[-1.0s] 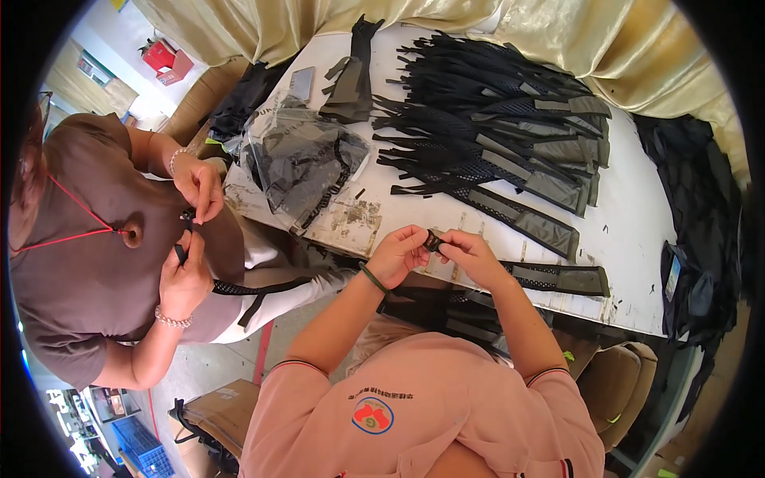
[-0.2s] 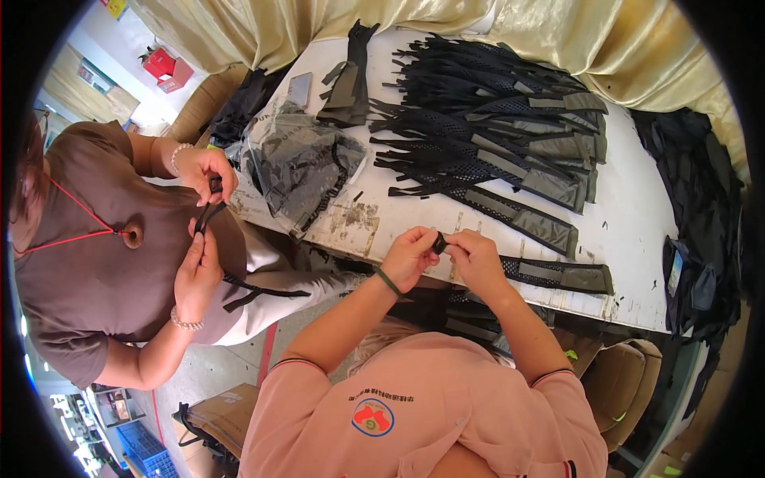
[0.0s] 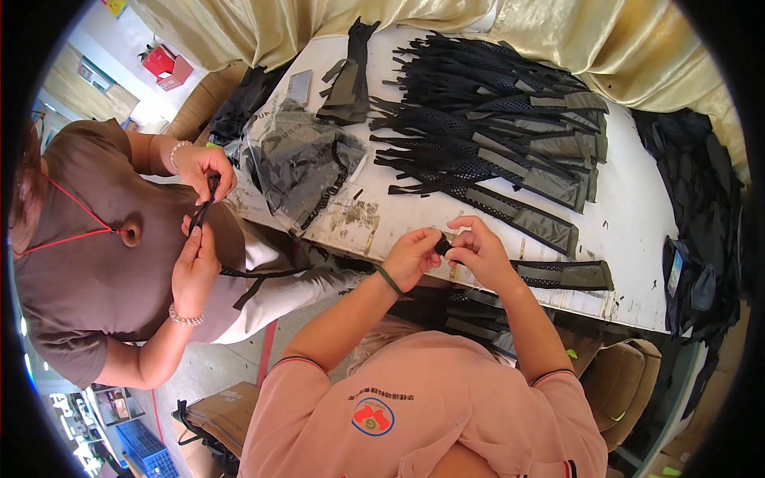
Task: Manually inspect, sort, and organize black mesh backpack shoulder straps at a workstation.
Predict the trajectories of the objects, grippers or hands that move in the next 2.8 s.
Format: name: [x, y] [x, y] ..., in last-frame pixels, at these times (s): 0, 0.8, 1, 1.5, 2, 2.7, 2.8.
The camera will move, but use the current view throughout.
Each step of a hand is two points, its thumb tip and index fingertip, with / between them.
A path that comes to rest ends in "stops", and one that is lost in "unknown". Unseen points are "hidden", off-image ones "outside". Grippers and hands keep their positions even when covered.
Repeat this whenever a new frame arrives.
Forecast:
black mesh shoulder strap with grey end: [532, 272] [529, 259] [528, 258] [533, 259] [486, 300] [468, 310] [468, 310]
black mesh shoulder strap with grey end: [500, 207] [500, 207] [500, 207] [500, 207] [500, 207] [502, 221] [503, 222]
left hand: [436, 233]/[439, 240] [447, 233]/[444, 234] [452, 245]/[449, 237] [455, 268]/[456, 252] [389, 297]/[383, 290] [440, 202]/[445, 207] [441, 203]/[446, 208]
right hand: [452, 252]/[450, 246] [459, 250]/[469, 238] [458, 250]/[471, 240] [466, 245]/[463, 246] [517, 275]/[522, 270] [532, 251]/[524, 234] [531, 252]/[523, 233]

